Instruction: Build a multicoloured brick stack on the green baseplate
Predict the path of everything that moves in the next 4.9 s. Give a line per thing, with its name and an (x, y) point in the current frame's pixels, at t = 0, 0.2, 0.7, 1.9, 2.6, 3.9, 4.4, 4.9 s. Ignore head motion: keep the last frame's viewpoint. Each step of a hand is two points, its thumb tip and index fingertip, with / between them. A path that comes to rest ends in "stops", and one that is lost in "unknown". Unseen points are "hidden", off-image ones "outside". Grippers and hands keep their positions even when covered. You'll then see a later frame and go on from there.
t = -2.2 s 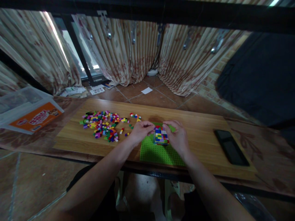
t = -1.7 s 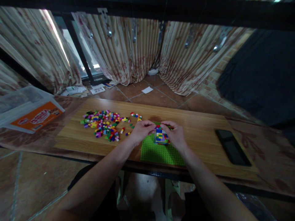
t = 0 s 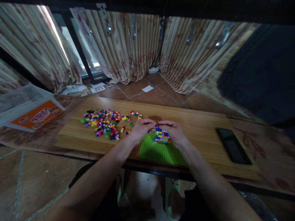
left hand: (157, 124)/(156, 126) (157, 125)/(157, 126) (158, 124)/(157, 125) (157, 129)/(158, 130) (154, 128)/(158, 127) (155, 128)/(158, 120) (147, 124)/(150, 117) (135, 123)/(137, 119)
right hand: (159, 127)/(159, 124) (159, 126)/(159, 124) (159, 127)/(159, 124) (162, 123)/(161, 123) (162, 124)/(161, 123) (158, 125)/(158, 126) (169, 119)/(166, 121) (169, 120)/(168, 122)

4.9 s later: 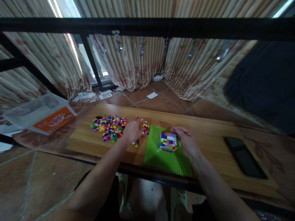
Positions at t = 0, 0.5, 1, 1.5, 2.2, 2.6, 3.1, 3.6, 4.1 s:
small green brick: hidden hidden hidden hidden (148, 132) (148, 131) (166, 130) (171, 129) (166, 131)
bunch of loose multicoloured bricks: (142, 122) (142, 122) (142, 122) (138, 123) (123, 128) hidden hidden hidden hidden
left hand: (141, 128)/(143, 125) (143, 131)/(145, 131) (131, 132)/(134, 132) (148, 123)/(146, 116) (137, 132)/(139, 133) (147, 133)/(148, 134) (164, 132)/(163, 134) (161, 127)/(161, 131) (163, 131)/(166, 133)
right hand: (174, 127)/(173, 129) (173, 128)/(172, 130) (172, 129)/(171, 130) (173, 129)/(171, 131) (171, 130)/(170, 132) (172, 129)/(171, 131) (169, 133)/(166, 129) (170, 132)/(169, 131) (166, 133)/(166, 132)

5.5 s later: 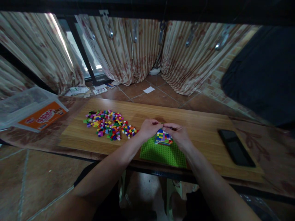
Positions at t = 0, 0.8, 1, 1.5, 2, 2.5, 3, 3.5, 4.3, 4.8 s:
small white brick: hidden hidden hidden (143, 120) (164, 122) (165, 124) (166, 123) (160, 120) (157, 121) (158, 122)
small dark green brick: hidden hidden hidden (142, 122) (163, 124) (165, 125) (167, 124) (182, 118) (163, 128) (163, 129)
left hand: (163, 126)/(163, 129) (129, 130)/(134, 130) (130, 130)/(134, 130) (142, 124)/(143, 123) (166, 127)/(165, 123) (167, 127)/(165, 127) (168, 125)/(166, 125) (161, 123)/(161, 124) (157, 123)/(158, 124) (157, 123)/(158, 124)
right hand: (162, 128)/(163, 126) (168, 125)/(168, 124) (167, 125)/(167, 124) (168, 122)/(168, 122) (166, 127)/(165, 125) (166, 126)/(164, 127) (168, 125)/(165, 127) (182, 120)/(180, 121) (164, 129)/(163, 129) (164, 129)/(165, 128)

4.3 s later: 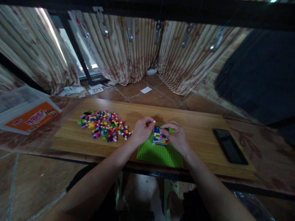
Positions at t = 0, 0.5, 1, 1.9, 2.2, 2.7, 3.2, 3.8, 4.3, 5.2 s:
small white brick: (154, 122) (155, 122) (155, 122) (157, 122) (160, 124) (166, 123) (161, 127) (161, 127) hidden hidden
small orange brick: hidden hidden hidden hidden (159, 123) (148, 117) (153, 123) (154, 124) (154, 122) (160, 126)
left hand: (153, 123)/(155, 124) (154, 124)/(155, 125) (154, 124)/(155, 125) (157, 124)/(158, 122) (160, 126)/(161, 122) (150, 118)/(150, 115) (152, 124)/(155, 121) (152, 124)/(156, 122) (154, 123)/(155, 121) (160, 128)/(162, 128)
right hand: (160, 129)/(160, 129) (160, 129)/(161, 129) (159, 125)/(157, 127) (162, 123)/(160, 122) (160, 126)/(159, 126) (167, 123)/(166, 125) (162, 127)/(160, 129) (161, 127)/(159, 128) (165, 125)/(164, 122) (162, 127)/(161, 128)

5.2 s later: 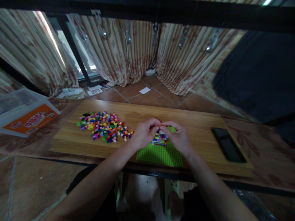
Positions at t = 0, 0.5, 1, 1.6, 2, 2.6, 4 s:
small red brick: hidden hidden hidden hidden (134, 132) (134, 132) (166, 126)
left hand: (159, 128)/(162, 128) (155, 125)/(159, 124) (161, 125)/(163, 130) (161, 125)/(163, 128) (140, 122)/(142, 122) (132, 133)/(135, 134) (153, 123)/(155, 122)
right hand: (161, 127)/(160, 128) (163, 128)/(163, 128) (162, 128)/(163, 128) (164, 127)/(163, 128) (174, 120)/(172, 123) (170, 124)/(168, 126) (168, 127)/(164, 128)

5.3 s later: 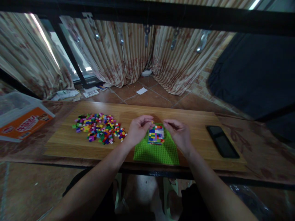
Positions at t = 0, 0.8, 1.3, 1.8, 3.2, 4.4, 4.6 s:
small yellow brick: hidden (158, 126) (165, 126) (163, 127) hidden hidden hidden
small heap of assorted bricks: (121, 133) (121, 133) (121, 133) (121, 133) (105, 135) (97, 133) (89, 132)
left hand: (153, 123)/(154, 119) (158, 127)/(158, 123) (148, 121)/(149, 119) (150, 125)/(152, 124) (132, 135)/(128, 127) (128, 124)/(127, 130) (120, 114)/(120, 123)
right hand: (165, 124)/(163, 122) (159, 129)/(156, 127) (168, 125)/(163, 127) (164, 127)/(160, 129) (168, 127)/(165, 127) (167, 130)/(165, 130) (167, 130)/(164, 130)

